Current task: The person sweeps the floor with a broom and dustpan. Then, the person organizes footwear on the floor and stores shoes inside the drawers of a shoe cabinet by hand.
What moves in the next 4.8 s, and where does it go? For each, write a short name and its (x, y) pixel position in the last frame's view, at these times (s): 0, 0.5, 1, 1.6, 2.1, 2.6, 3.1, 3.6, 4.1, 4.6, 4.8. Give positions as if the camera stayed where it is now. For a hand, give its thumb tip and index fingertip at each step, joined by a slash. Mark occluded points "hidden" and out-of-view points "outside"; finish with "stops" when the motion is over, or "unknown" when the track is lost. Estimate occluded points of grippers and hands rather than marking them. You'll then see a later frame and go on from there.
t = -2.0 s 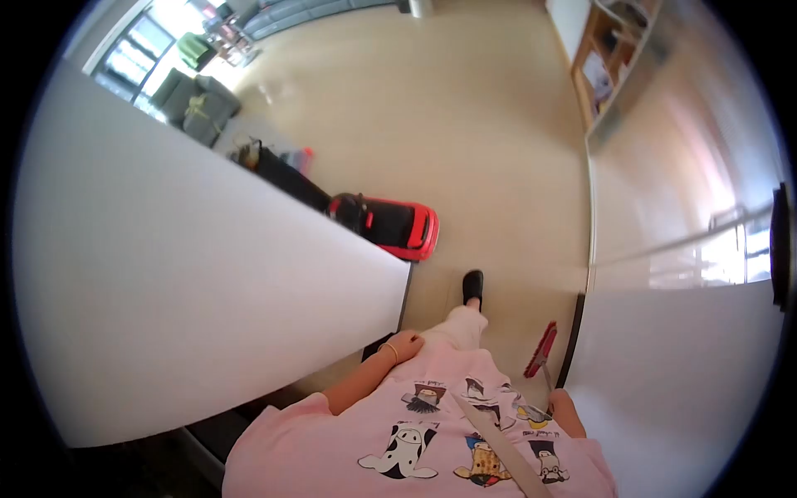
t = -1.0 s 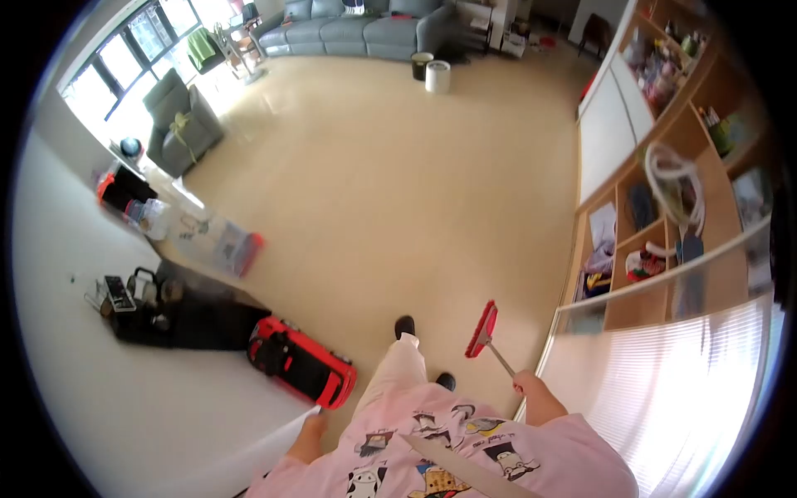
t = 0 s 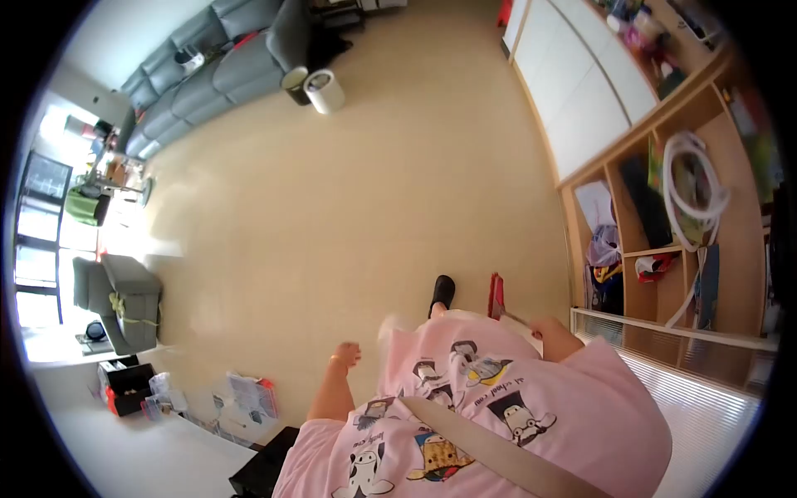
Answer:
red broom with metal handle: (503, 311) (479, 182) (456, 111) (441, 31) (379, 3) (367, 18) (432, 6) (392, 14) (351, 44) (385, 19) (380, 11)
left hand: (357, 346)/(359, 349) (311, 266)/(311, 270) (353, 40)/(353, 42) (319, 85)/(319, 90) (344, 0)/(344, 3) (370, 21)/(371, 25) (374, 8)/(375, 10) (379, 17)/(380, 21) (373, 27)/(375, 32) (364, 33)/(367, 37) (366, 36)/(369, 40)
right hand: (532, 328)/(532, 334) (515, 221)/(517, 222) (487, 144)/(490, 145) (461, 38)/(465, 42) (399, 1)/(402, 5) (392, 13)/(395, 16) outside/(459, 3) (416, 7)/(419, 10) (379, 33)/(385, 37) (407, 13)/(412, 15) (402, 4)/(406, 7)

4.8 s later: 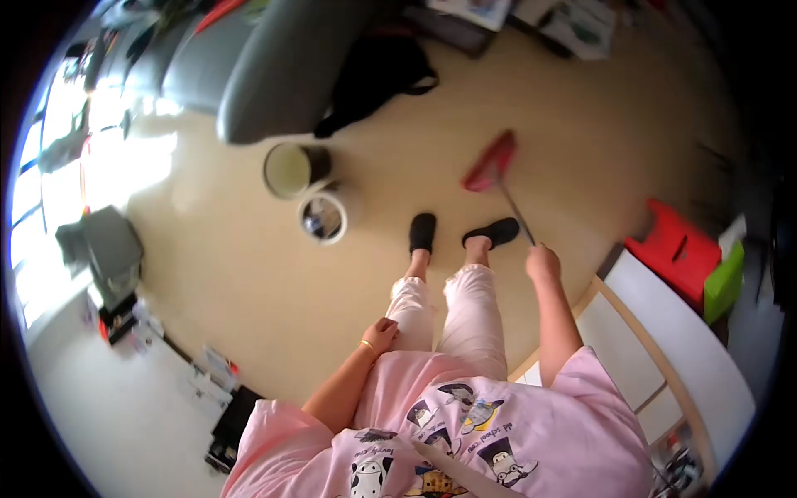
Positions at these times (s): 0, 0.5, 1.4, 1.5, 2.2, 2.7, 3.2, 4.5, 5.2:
red broom with metal handle: (499, 178) (525, 165) (579, 82) (564, 59) (659, 144) (674, 211) (654, 214) (682, 143) (720, 77)
left hand: (395, 323)/(397, 325) (437, 304)/(436, 306) (554, 200)/(548, 197) (555, 172)/(549, 174) (554, 112)/(548, 114) (626, 123)/(618, 124) (658, 144)/(651, 142) (652, 36)/(645, 34) (706, 32)/(702, 32)
right hand: (533, 248)/(534, 252) (560, 225)/(558, 230) (604, 158)/(600, 160) (592, 122)/(589, 126) (656, 185)/(652, 187) (656, 229)/(651, 230) (637, 234)/(630, 234) (676, 168)/(678, 168) (727, 102)/(724, 103)

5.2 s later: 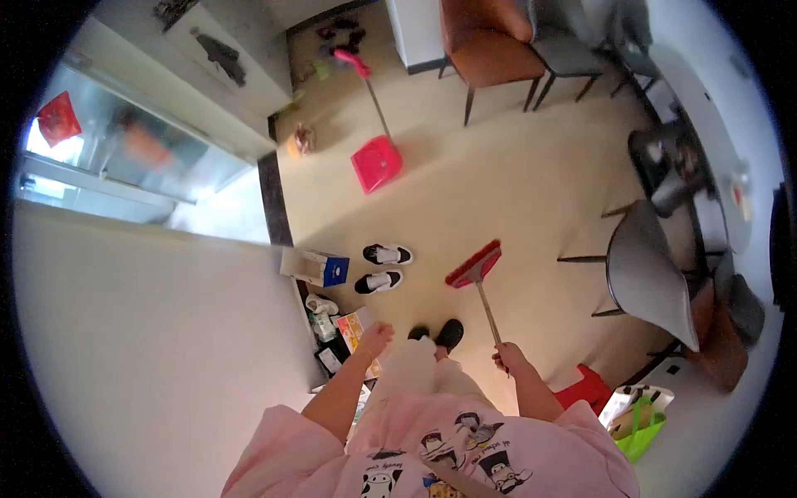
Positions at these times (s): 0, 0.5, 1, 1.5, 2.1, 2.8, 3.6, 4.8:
red broom with metal handle: (478, 280) (486, 211) (449, 163) (401, 159) (463, 147) (477, 150) (523, 208) (474, 448)
pink long-handled dustpan: (377, 162) (377, 162) (376, 163) (341, 172) (372, 194) (383, 194) (418, 175) hidden
left hand: (390, 327)/(390, 328) (369, 89)/(359, 98) (345, 74)/(343, 77) (306, 93)/(309, 98) (339, 138)/(340, 129) (359, 138)/(358, 142) (372, 131)/(372, 128) (651, 491)/(660, 486)
right hand: (496, 344)/(494, 352) (500, 269)/(497, 275) (478, 209)/(482, 216) (442, 173)/(446, 176) (498, 183)/(501, 190) (500, 191)/(500, 196) (508, 278)/(504, 283) (447, 442)/(445, 440)

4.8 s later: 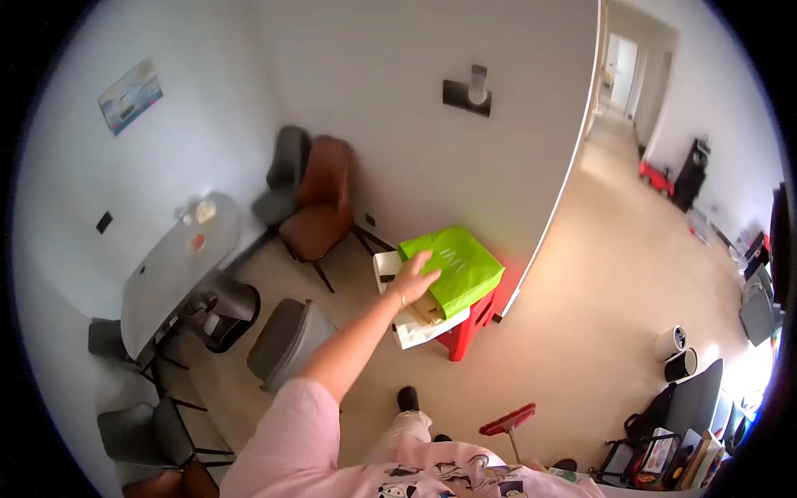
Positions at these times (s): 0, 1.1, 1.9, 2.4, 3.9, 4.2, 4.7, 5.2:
red broom with metal handle: (511, 431) (499, 399) (476, 386) (456, 366) (469, 353) (461, 346) (404, 360) (288, 309)
gray dining chair: (290, 342) (290, 342) (296, 338) (349, 270) (386, 218) (383, 237) stops
left hand: (439, 272)/(432, 251) (453, 179)/(448, 155) (308, 337)/(295, 331) (349, 199)/(340, 205) (423, 188)/(414, 181) (380, 239)/(382, 240) (307, 340)/(310, 340) (253, 382)/(256, 382)
right hand: (515, 459)/(515, 460) (499, 429)/(498, 431) (483, 413)/(483, 416) (465, 404)/(466, 407) (487, 377)/(488, 381) (484, 370)/(486, 374) (440, 380)/(444, 382) (334, 331)/(338, 335)

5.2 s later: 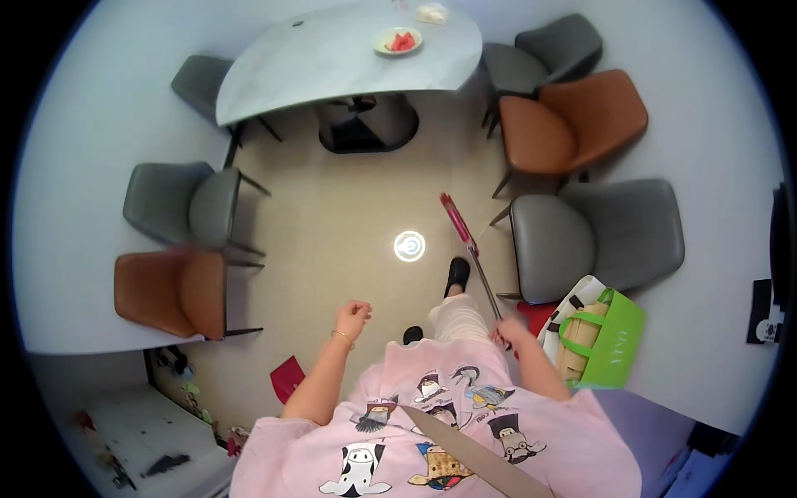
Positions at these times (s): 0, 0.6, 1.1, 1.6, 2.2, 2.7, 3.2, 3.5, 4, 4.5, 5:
red broom with metal handle: (470, 245) (498, 113) (474, 150) (493, 135) (467, 104) (469, 124) (457, 81) (453, 82) (462, 134) (481, 110) (433, 166)
left hand: (368, 308)/(370, 307) (465, 90)/(468, 80) (474, 87)/(473, 69) (473, 87)/(471, 70) (472, 88)/(468, 71) (472, 88)/(469, 70) (472, 93)/(470, 73) (472, 95)/(469, 73) (472, 88)/(470, 70) (469, 87)/(468, 69) (471, 98)/(471, 80)
right hand: (495, 323)/(495, 331) (496, 148)/(500, 152) (489, 191)/(494, 187) (492, 176)/(500, 172) (474, 136)/(475, 137) (486, 158)/(488, 158) (456, 95)/(458, 97) (456, 105)/(459, 104) (480, 165)/(482, 164) (490, 136)/(491, 141) (463, 186)/(459, 192)

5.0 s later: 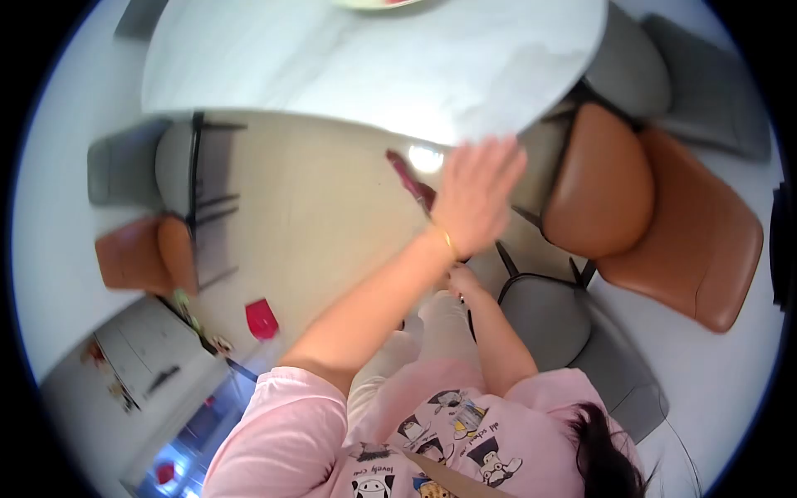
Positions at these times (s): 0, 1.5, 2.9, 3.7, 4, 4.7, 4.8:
red broom with metal handle: (421, 199) (271, 312) (260, 322) (315, 241) (285, 265) (307, 240) (306, 241)
pink long-handled dustpan: (261, 320) (261, 320) (264, 315) (276, 268) (278, 259) (280, 264) (282, 265)
left hand: (496, 206)/(519, 164) (236, 391)/(235, 400) (194, 396)/(200, 393) (189, 346)/(195, 345) (173, 344)/(180, 342) stops
right hand: (449, 257)/(443, 254) (309, 345)/(313, 343) (294, 341)/(300, 339) (357, 271)/(371, 271) (330, 302)/(342, 303) (347, 267)/(360, 267) (350, 272)/(363, 272)

